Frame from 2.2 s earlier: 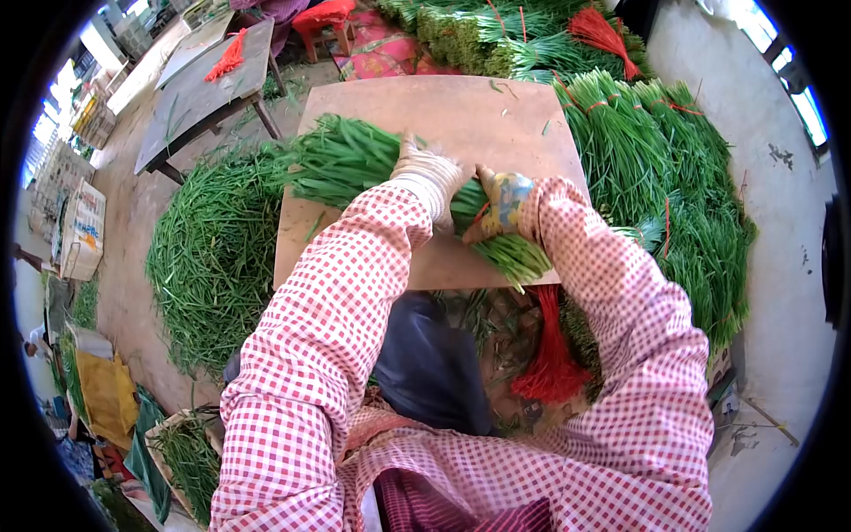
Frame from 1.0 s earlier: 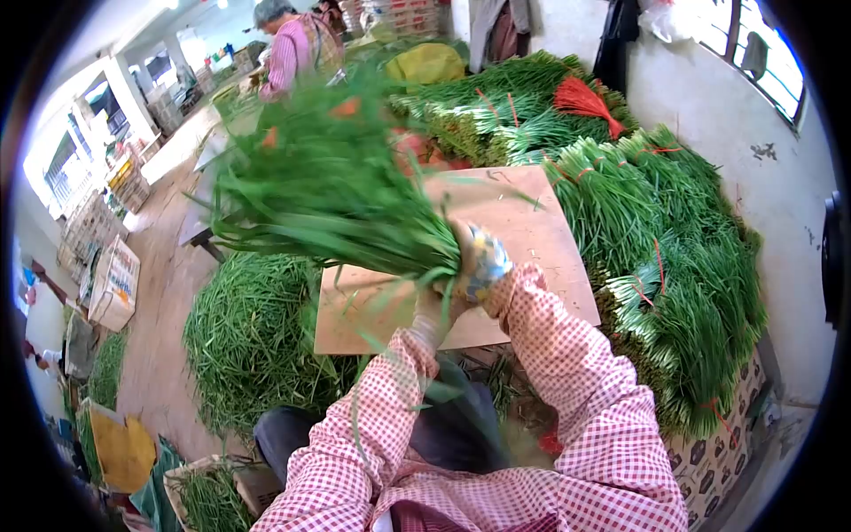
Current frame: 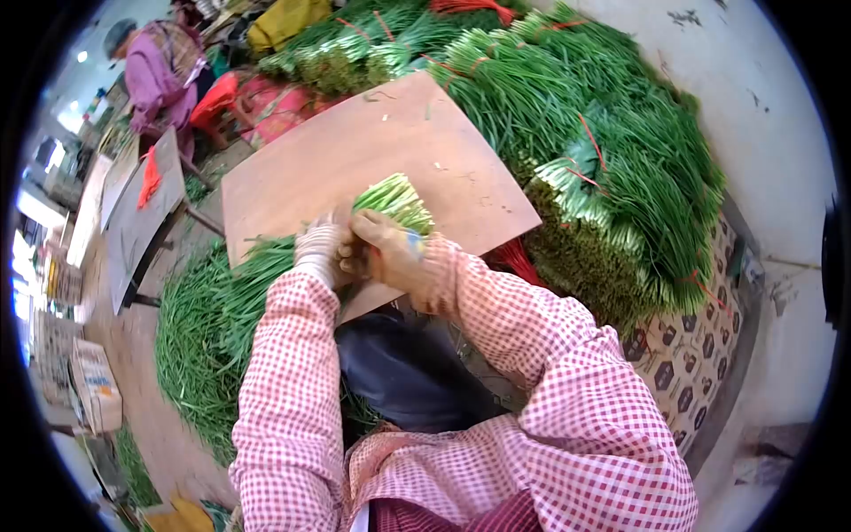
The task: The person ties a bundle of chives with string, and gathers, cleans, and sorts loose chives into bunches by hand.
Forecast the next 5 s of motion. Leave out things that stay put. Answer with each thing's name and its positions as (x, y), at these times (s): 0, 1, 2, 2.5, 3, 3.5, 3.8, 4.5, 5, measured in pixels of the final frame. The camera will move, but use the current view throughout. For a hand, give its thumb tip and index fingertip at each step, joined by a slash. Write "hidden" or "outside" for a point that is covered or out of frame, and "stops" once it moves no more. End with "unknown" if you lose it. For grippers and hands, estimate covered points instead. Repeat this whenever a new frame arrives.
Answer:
large chive bundle tied with red string: (326, 246) (653, 255) (665, 249) (665, 249) (665, 249) (665, 249) (665, 249) hidden hidden
single red string: hidden hidden hidden hidden (576, 450) (396, 247) (347, 255) stops
left hand: (366, 265)/(352, 217) (563, 325)/(594, 239) (445, 265)/(472, 212) (450, 267)/(474, 213) (477, 270)/(477, 221) (260, 283)/(238, 278) (207, 397)/(195, 401) outside/(338, 531) outside
right hand: (353, 213)/(349, 229) (700, 272)/(673, 231) (568, 352)/(568, 356) (565, 355)/(565, 358) (565, 404)/(570, 398) (398, 177)/(395, 170) (352, 144)/(348, 137) (238, 293)/(216, 273) (273, 510)/(267, 507)

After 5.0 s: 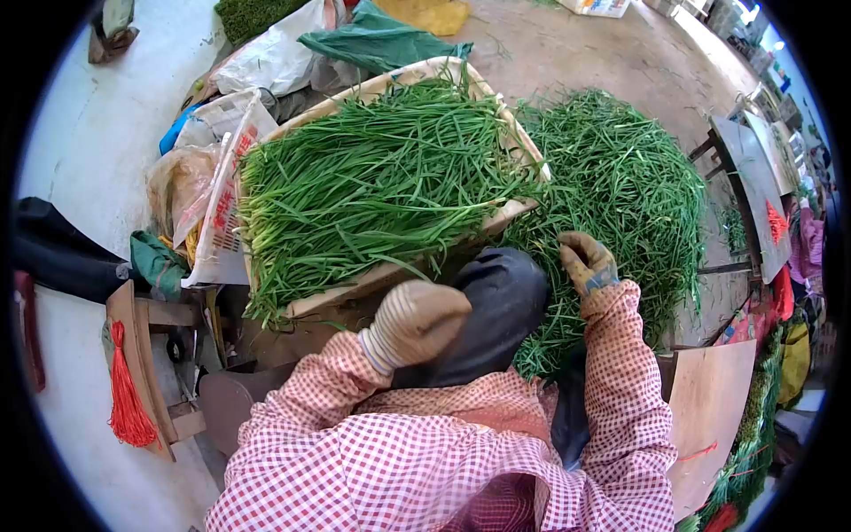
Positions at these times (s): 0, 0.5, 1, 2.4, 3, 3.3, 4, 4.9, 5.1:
untied bunch of chives: hidden hidden (412, 130) (425, 119) (407, 140) (428, 124) (643, 275) (620, 330) (617, 336)
left hand: (459, 319)/(466, 310) (461, 149)/(459, 124) (458, 154)/(445, 117) (466, 158)/(465, 105) (456, 178)/(449, 129) (311, 190)/(285, 172) (388, 180)/(386, 165) (619, 312)/(636, 286) (607, 329)/(632, 295)
right hand: (562, 254)/(560, 239) (495, 215)/(490, 198) (505, 198)/(501, 186) (486, 127)/(497, 115) (462, 135)/(478, 123) (505, 104)/(504, 107) (698, 256)/(708, 251) (662, 312)/(670, 277) (646, 306)/(657, 294)

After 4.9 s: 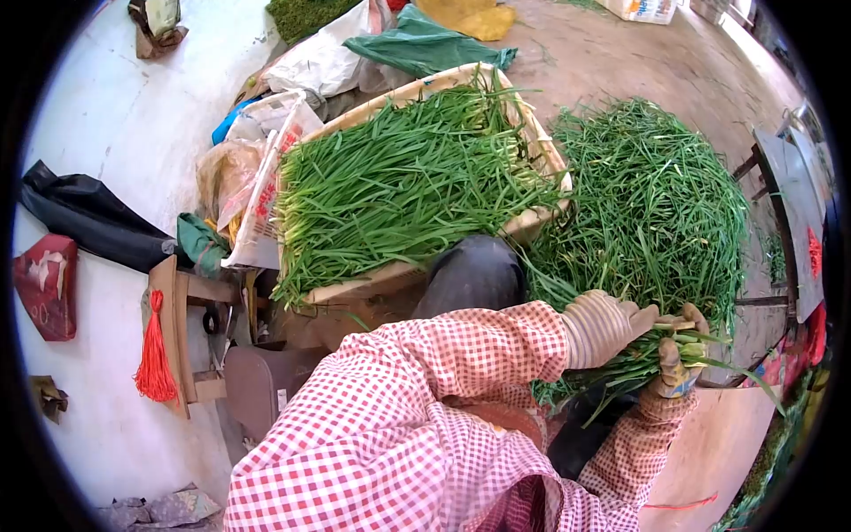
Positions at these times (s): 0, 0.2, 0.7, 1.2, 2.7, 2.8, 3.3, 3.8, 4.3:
untied bunch of chives: (618, 356) (618, 363) (685, 324) (616, 274) (758, 307) (779, 326) (782, 406) (807, 360) (768, 336)
left hand: (621, 337)/(643, 310) (608, 353)/(640, 320) (619, 302)/(666, 371) (592, 259)/(641, 283) (742, 261)/(747, 314) (742, 364)/(760, 334) (696, 366)/(708, 340) (693, 382)/(707, 248) (711, 384)/(725, 390)
right hand: (666, 344)/(684, 305) (654, 334)/(669, 322) (626, 385)/(664, 361) (514, 441)/(492, 408) (743, 321)/(748, 286) (778, 325)/(784, 298) unknown

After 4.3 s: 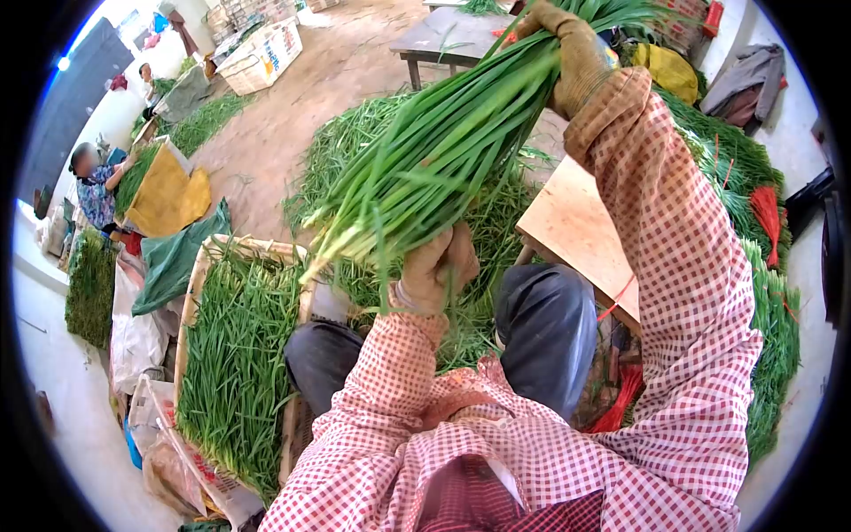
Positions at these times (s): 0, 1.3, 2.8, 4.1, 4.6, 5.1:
untied bunch of chives: (452, 140) (519, 103) (511, 133) (408, 309) (370, 335) (407, 377)
left hand: (436, 225)/(465, 205) (431, 330)/(423, 314) (397, 280)/(402, 282) (383, 258)/(437, 263) (365, 408)/(384, 366) (417, 453)/(426, 406)
right hand: (527, 8)/(521, 24) outside outside/(579, 17) (394, 345)/(376, 337) (501, 235)/(432, 240) (447, 216)/(443, 208)

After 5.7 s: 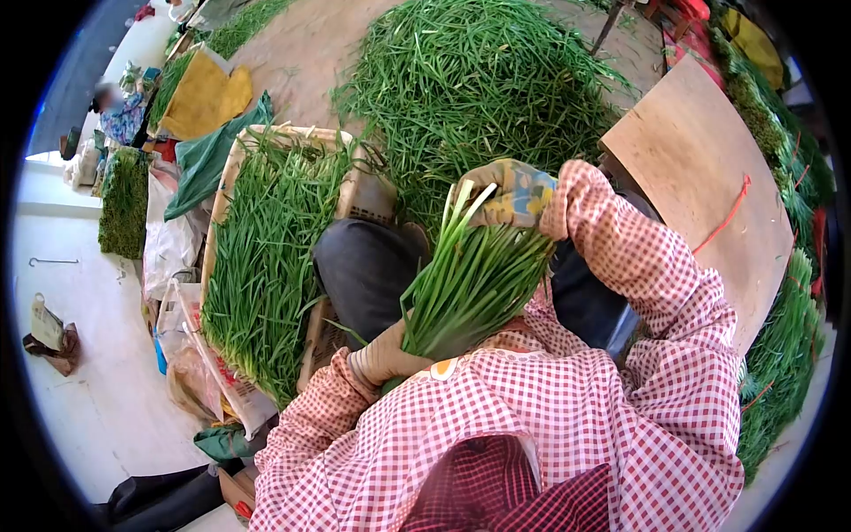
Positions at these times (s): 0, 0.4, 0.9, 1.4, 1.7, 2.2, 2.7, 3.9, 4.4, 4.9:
untied bunch of chives: (459, 290) (451, 290) (453, 291) (452, 290) (454, 285) (450, 287) (456, 288) (399, 290) (410, 287) (409, 288)
left hand: (455, 377)/(470, 316) (427, 347)/(453, 317) (429, 338)/(447, 304) (426, 328)/(453, 304) (423, 327)/(445, 305) (439, 356)/(441, 302) (448, 358)/(446, 322) (360, 363)/(413, 333) (418, 358)/(423, 315) (415, 363)/(420, 322)
right hand: (479, 206)/(459, 208) (524, 118)/(525, 117) (476, 238)/(471, 189) (478, 233)/(471, 232) (517, 155)/(509, 157) (475, 172)/(474, 178) (469, 238)/(464, 214) (515, 172)/(515, 155) (473, 253)/(475, 225) (514, 133)/(515, 127)

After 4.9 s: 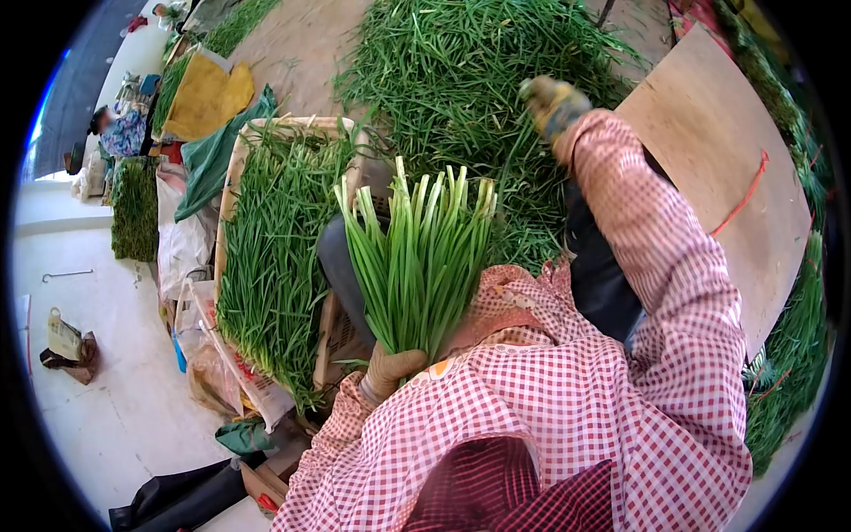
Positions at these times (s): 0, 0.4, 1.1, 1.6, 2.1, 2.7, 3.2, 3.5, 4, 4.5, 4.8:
untied bunch of chives: (414, 279) (418, 270) (405, 280) (465, 279) (495, 281) (487, 120) (339, 120) (380, 243) (577, 113) (746, 73) (660, 50)
left hand: (421, 357)/(428, 313) (427, 349)/(429, 303) (414, 358)/(425, 301) (457, 363)/(452, 292) (473, 363)/(476, 286) (330, 211)/(300, 132) (447, 189)/(544, 181) (337, 228)/(425, 178) (613, 250)/(636, 142) (742, 112)/(744, 105) (680, 60)/(673, 46)
right hand: (519, 110)/(520, 103) (461, 219)/(467, 179) (510, 235)/(445, 190) (517, 235)/(455, 133) (535, 231)/(487, 165) outside/(600, 0) (386, 149)/(361, 120) (423, 402)/(390, 375) (636, 213)/(597, 49) (738, 86)/(734, 60) (659, 28)/(643, 14)

